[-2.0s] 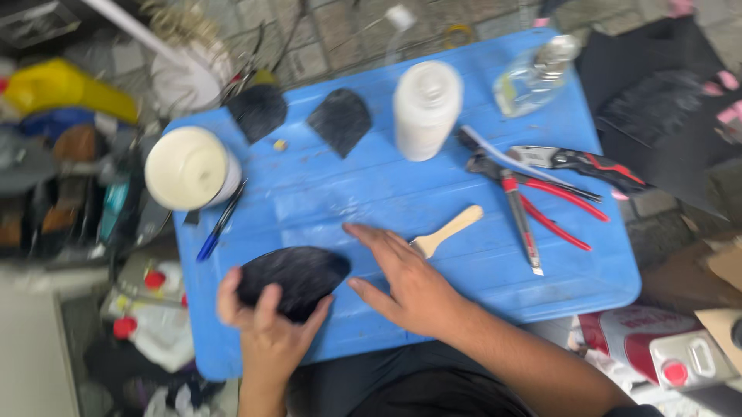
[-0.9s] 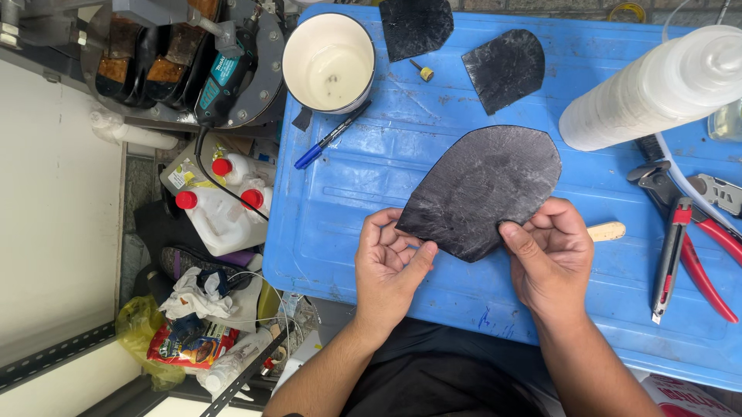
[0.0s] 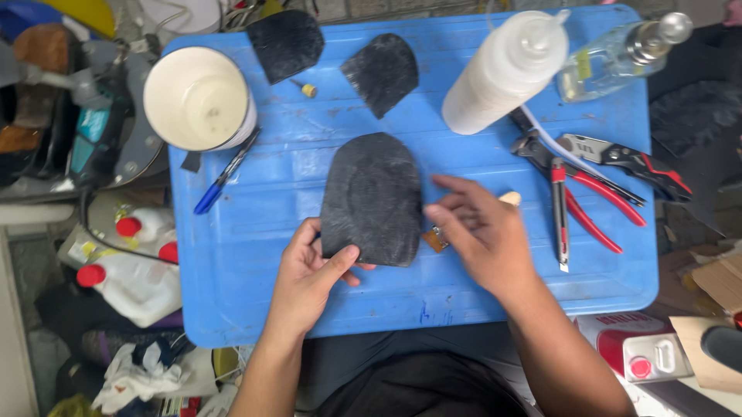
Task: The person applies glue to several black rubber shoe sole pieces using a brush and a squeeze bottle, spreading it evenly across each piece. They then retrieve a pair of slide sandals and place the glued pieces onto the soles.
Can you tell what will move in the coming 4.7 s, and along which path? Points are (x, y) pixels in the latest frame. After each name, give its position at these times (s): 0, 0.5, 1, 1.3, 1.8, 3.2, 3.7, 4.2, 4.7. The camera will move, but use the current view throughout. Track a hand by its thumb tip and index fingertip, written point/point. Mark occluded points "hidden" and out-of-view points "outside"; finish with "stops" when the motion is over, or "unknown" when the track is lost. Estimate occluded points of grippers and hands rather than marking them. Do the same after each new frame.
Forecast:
large black rubber half-sole piece: (372, 199) (354, 210) (340, 213) (341, 214) (337, 216) (343, 221) (336, 209) (346, 209) (348, 210)
left hand: (352, 249)/(344, 229) (365, 255)/(365, 233) (379, 265)/(366, 283) (381, 267)/(368, 279) (376, 269)/(375, 255) (369, 269)/(373, 257) (349, 256)/(316, 229) (343, 251)/(319, 221) (340, 263)/(315, 222)
right hand: (441, 212)/(445, 182) (424, 272)/(428, 260) (384, 281)/(388, 266) (379, 278)/(392, 265) (382, 273)/(391, 258) (396, 260)/(401, 247) (415, 227)/(429, 234) (401, 244)/(386, 227) (414, 239)/(401, 211)

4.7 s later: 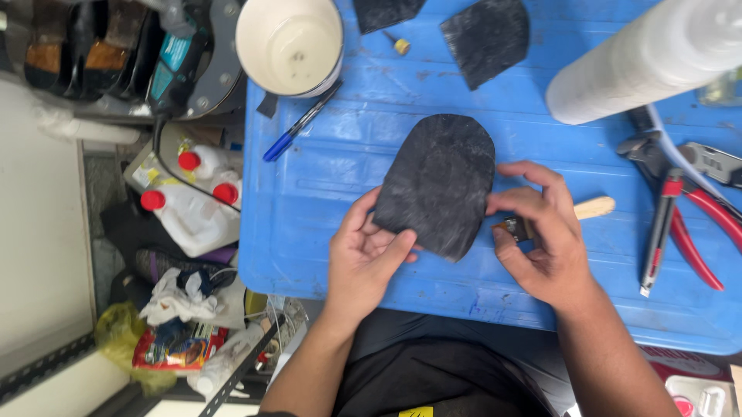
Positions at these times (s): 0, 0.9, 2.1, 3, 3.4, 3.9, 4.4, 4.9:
large black rubber half-sole piece: (438, 185) outside hidden outside stops
small black rubber heel piece: (486, 39) (486, 39) (519, 23) outside outside outside stops
small black rubber heel piece: (387, 12) (387, 12) (387, 12) (387, 12) outside outside outside outside
left hand: (408, 238)/(388, 191) (423, 208)/(423, 195) (545, 69)/outside (575, 71)/outside (430, 3)/outside (468, 20)/outside outside (715, 319)/(709, 246)
right hand: (496, 230)/(494, 197) outside (646, 244)/(663, 230) outside outside outside outside outside

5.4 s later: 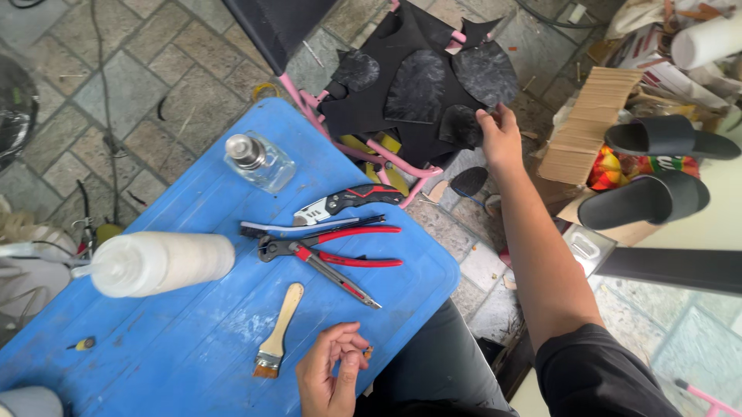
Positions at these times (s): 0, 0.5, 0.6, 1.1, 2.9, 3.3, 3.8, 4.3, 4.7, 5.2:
navy-strap slide sandal: (643, 200) (651, 217) (663, 220) (535, 213) (154, 415) outside outside stops
navy-strap slide sandal: (669, 137) (669, 137) (669, 137) (669, 137) hidden (238, 391) (227, 404) outside outside outside
left hand: (352, 348)/(354, 327) (339, 348)/(340, 341) (340, 347)/(341, 342) (540, 277)/(514, 229) outside outside outside outside outside outside
right hand: (481, 114)/(499, 106) (581, 215)/(630, 218) (613, 220)/(651, 226) (577, 289)/(531, 237) unknown

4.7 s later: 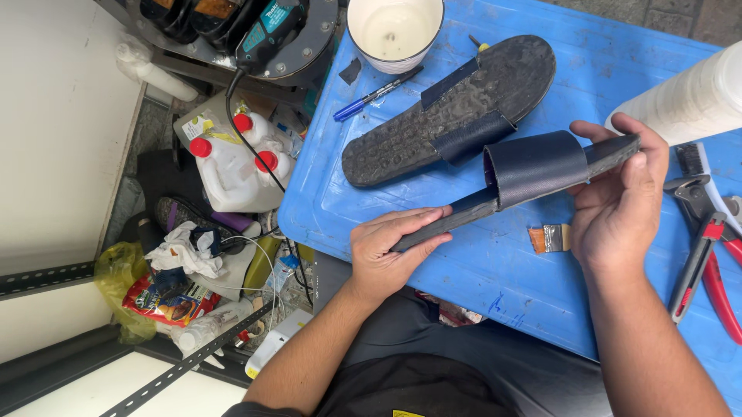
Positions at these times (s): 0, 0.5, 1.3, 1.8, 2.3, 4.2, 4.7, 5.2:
navy-strap slide sandal: (450, 112) (450, 112) (450, 112) (450, 112) (503, 119) (458, 162) stops
navy-strap slide sandal: (519, 188) (519, 189) (440, 226) (435, 229) (353, 205) (377, 138) (372, 158) (372, 158)
left hand: (447, 240)/(438, 213) (453, 242)/(444, 215) (375, 253)/(366, 222) (405, 290)/(370, 213) (318, 259)/(364, 243) (366, 224)/(347, 222) (220, 208)/(210, 204) (245, 225)/(234, 246)
right hand: (645, 157)/(621, 128) (642, 155)/(616, 131) (553, 189)/(537, 183) (548, 182)/(532, 162) (533, 135)/(548, 133) unknown

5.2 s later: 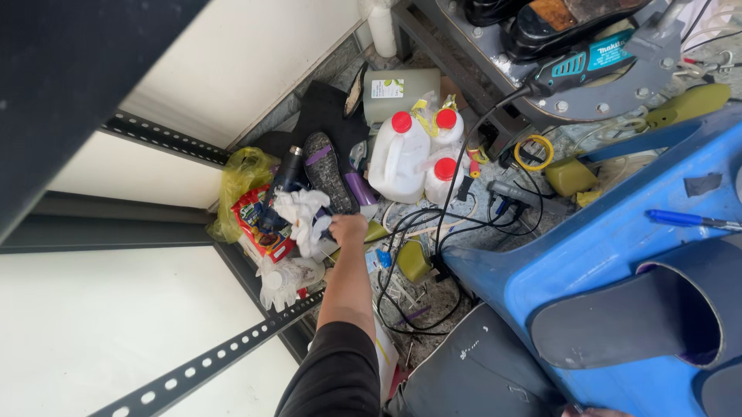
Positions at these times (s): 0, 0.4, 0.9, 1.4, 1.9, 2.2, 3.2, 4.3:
worn black textured outsole: (328, 171) (324, 174) (314, 168) (490, 284) outside outside outside outside
left hand: (359, 210)/(334, 219) (332, 192)/(326, 220) (322, 183)/(330, 183) (425, 404)/(439, 317) outside outside outside outside
right hand: (558, 413)/(550, 396) (560, 412)/(554, 398) (574, 410)/(572, 400) outside outside outside outside outside

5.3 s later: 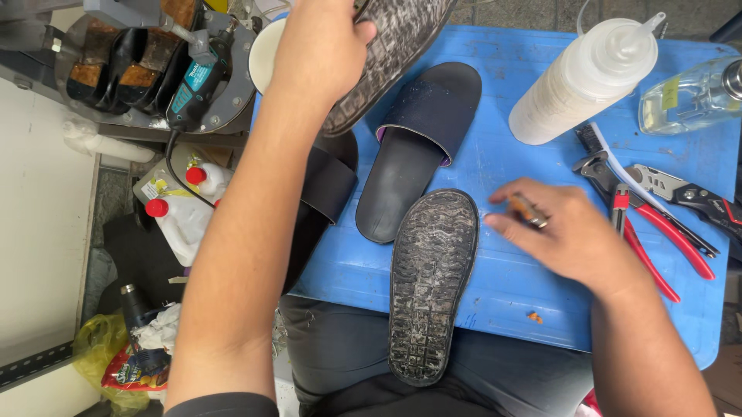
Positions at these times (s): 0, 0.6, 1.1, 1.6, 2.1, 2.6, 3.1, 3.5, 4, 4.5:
navy-strap slide sandal: (417, 148) (417, 148) (417, 148) (417, 148) (417, 148) (402, 135) (210, 212) (163, 215) (214, 214) (160, 189)
worn black textured outsole: (430, 284) (430, 284) (430, 284) (412, 297) (448, 257) stops
worn black textured outsole: (388, 49) (452, 27) (427, 30) stops
wooden-handled glue brush: (527, 211) (492, 225) (500, 220) (485, 208) (603, 169) hidden hidden hidden (565, 170) (526, 180)
left hand: (373, 27)/(358, 3) (417, 11)/outside (406, 112)/(395, 90) (392, 269)/(371, 237) (435, 193)/(421, 171) (415, 179)/(377, 137) (231, 277)/(187, 260) (139, 252)/(159, 216) (172, 237)/(191, 209) (154, 216)/(158, 192)
right hand: (493, 226)/(496, 199) (468, 228)/(462, 205) (491, 228)/(489, 210) (487, 215)/(496, 189) (562, 159)/(576, 165) (588, 166)/(593, 168) (568, 167)/(566, 164) (531, 165)/(530, 161) (518, 169)/(516, 171) (488, 184)/(488, 172)

